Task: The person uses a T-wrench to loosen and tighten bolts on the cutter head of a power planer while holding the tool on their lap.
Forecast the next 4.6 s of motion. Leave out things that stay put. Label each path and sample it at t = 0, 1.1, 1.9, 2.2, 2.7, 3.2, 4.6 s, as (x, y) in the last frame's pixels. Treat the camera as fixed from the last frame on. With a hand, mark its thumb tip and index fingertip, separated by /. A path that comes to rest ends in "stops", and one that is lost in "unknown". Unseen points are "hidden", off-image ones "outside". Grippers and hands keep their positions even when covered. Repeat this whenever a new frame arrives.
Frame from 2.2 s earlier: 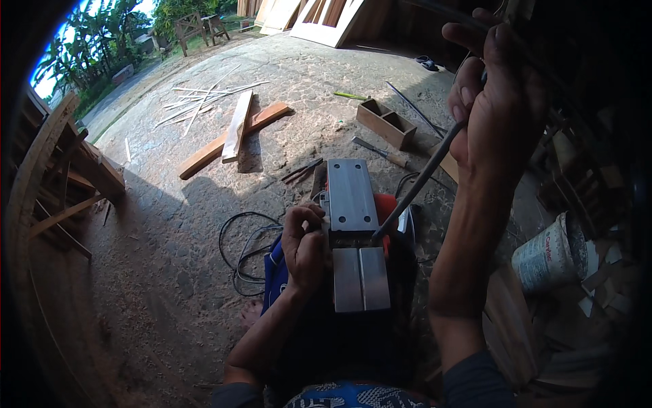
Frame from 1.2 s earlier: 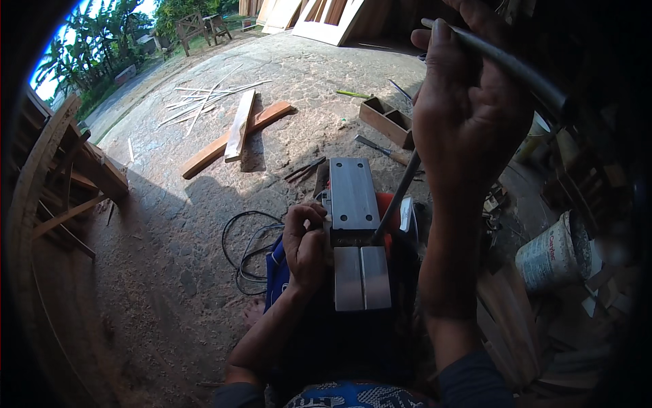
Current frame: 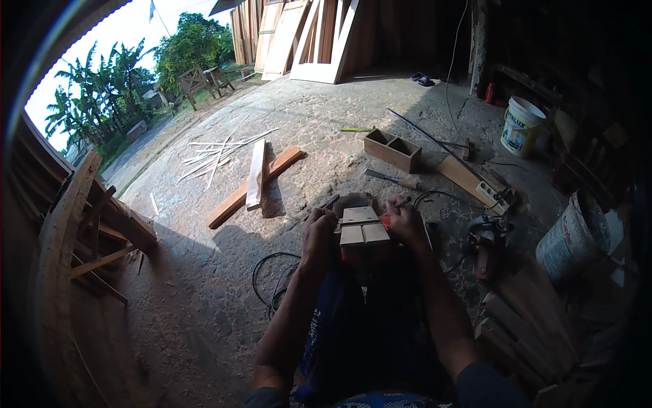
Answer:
metal T-wrench: (401, 203) (401, 206) (436, 240) (430, 246) (423, 253) (425, 249) (422, 253)
left hand: (333, 225)/(336, 221) (331, 226)/(333, 222) (335, 226)/(333, 223) (330, 226)/(333, 223) (329, 223)/(332, 219) (331, 226)/(333, 222) (320, 221)/(323, 221)
right hand: (388, 204)/(389, 207) (387, 205)/(388, 207) (429, 233)/(429, 223) (424, 243)/(425, 232) (416, 250)/(408, 249) (419, 244)/(412, 245) (409, 249)/(405, 256)

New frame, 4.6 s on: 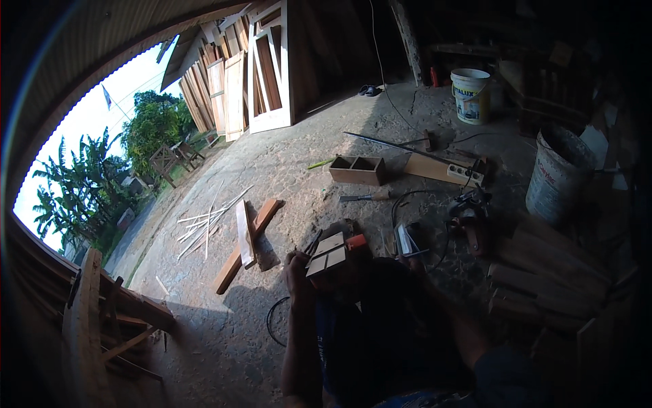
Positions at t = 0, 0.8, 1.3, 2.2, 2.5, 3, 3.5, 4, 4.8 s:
orange power planer with silver sole: (330, 255) (338, 254) (344, 273) (349, 282) (348, 283) (347, 282) (347, 282) (344, 262) (343, 255)
metal T-wrench: (415, 254) (407, 229) (404, 185) (322, 233) (316, 240) (316, 238) (319, 223) (353, 209) (354, 210)
left hand: (302, 259)/(304, 258) (311, 258)/(313, 255) (318, 287)/(316, 279) (325, 301)/(314, 285) (325, 301)/(315, 285) (323, 298)/(313, 284) (323, 296)/(314, 284) (315, 269)/(315, 263) (312, 258)/(313, 253)
right hand: (400, 255)/(400, 263) (402, 232)/(409, 236) (404, 192)/(406, 188) (330, 240)/(331, 235) (325, 247)/(325, 242) (324, 247)/(321, 239) (326, 229)/(323, 222) (356, 210)/(359, 216) (354, 212)/(358, 218)

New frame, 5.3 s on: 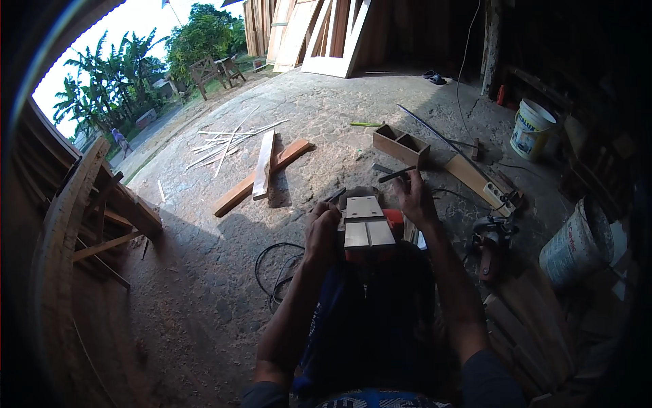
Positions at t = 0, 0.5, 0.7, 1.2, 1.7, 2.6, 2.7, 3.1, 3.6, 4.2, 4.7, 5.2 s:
orange power planer with silver sole: (368, 224) (369, 249) (370, 248) (372, 248) (370, 250) (370, 250) (370, 250) (369, 249) (371, 249) stops
metal T-wrench: (398, 174) (445, 167) (418, 166) (408, 168) (397, 172) (389, 171) (386, 171) (372, 168) (373, 170) (369, 171) (351, 174) (356, 175)
left hand: (338, 220)/(337, 220) (337, 256)/(337, 242) stops
right hand: (396, 178)/(404, 176) (479, 30)/(449, 21) (446, 36)/(417, 31) (418, 63)/(398, 54) (400, 35)/(399, 74) (392, 31)/(394, 72) (394, 34)/(394, 74) (365, 41)/(356, 72) (371, 32)/(371, 72) (374, 33)/(374, 75) (326, 57)/(323, 62) (330, 63)/(322, 68)

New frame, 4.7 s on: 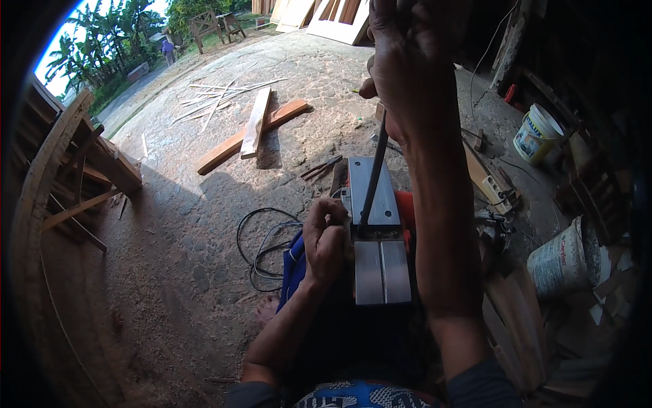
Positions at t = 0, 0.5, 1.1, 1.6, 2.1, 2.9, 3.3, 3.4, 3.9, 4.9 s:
orange power planer with silver sole: (378, 231) (382, 232) (379, 231) (378, 230) (379, 231) (373, 209) (368, 200) (368, 199) (368, 198) (358, 198)
metal T-wrench: (383, 141) (388, 144) (385, 132) (373, 165) (374, 166) (402, 151) (398, 153) stops
left hand: (338, 231)/(344, 219) (335, 230)/(343, 217) (338, 230)/(340, 216) (338, 234)/(340, 215) (338, 233)/(340, 217) (339, 197)/(341, 196) (337, 186)/(341, 186) (338, 188)/(342, 185) (337, 188)/(342, 185) (328, 182)/(334, 185)
right hand: outside/(371, 1) (384, 2)/(367, 7) (399, 139)/(389, 124) (388, 178)/(376, 164) (389, 178)/(377, 165) (405, 158)/(405, 160) (400, 160)/(402, 162) stops

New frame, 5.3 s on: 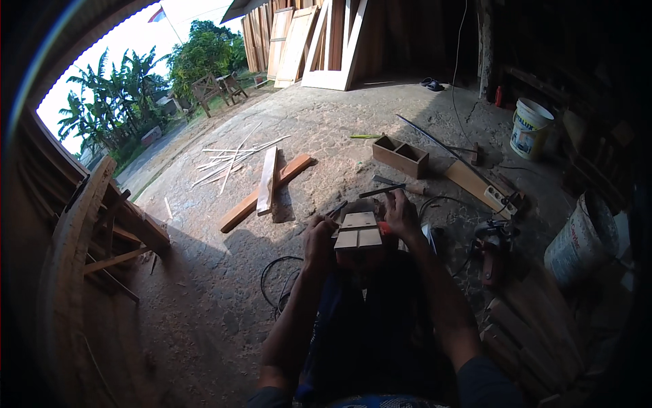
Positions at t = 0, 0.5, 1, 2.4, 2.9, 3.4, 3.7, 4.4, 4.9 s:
metal T-wrench: (384, 190) (385, 188) (410, 167) (404, 227) stops
right hand: (386, 195)/(391, 196) (388, 192)/(391, 193) (405, 171)/(402, 156) (384, 226)/(382, 228) stops

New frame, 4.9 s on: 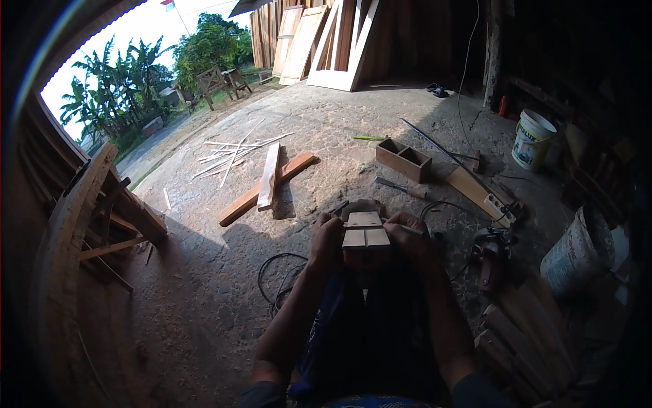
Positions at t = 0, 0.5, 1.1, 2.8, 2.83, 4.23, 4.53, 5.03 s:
orange power planer with silver sole: (366, 234) (366, 233) (368, 261) stops
metal T-wrench: (406, 228) (416, 226) (441, 168) (394, 172) (394, 170) (370, 173) stops
left hand: (340, 226)/(340, 223) (344, 226)/(340, 228) (336, 261)/(332, 251) (338, 270)/(334, 252) stops
right hand: (388, 226)/(385, 229) (392, 217)/(391, 224) (476, 54)/(443, 54) (398, 51)/(375, 66) (405, 47)/(381, 61) (362, 63)/(332, 78) (354, 64)/(337, 79) (374, 50)/(348, 67)

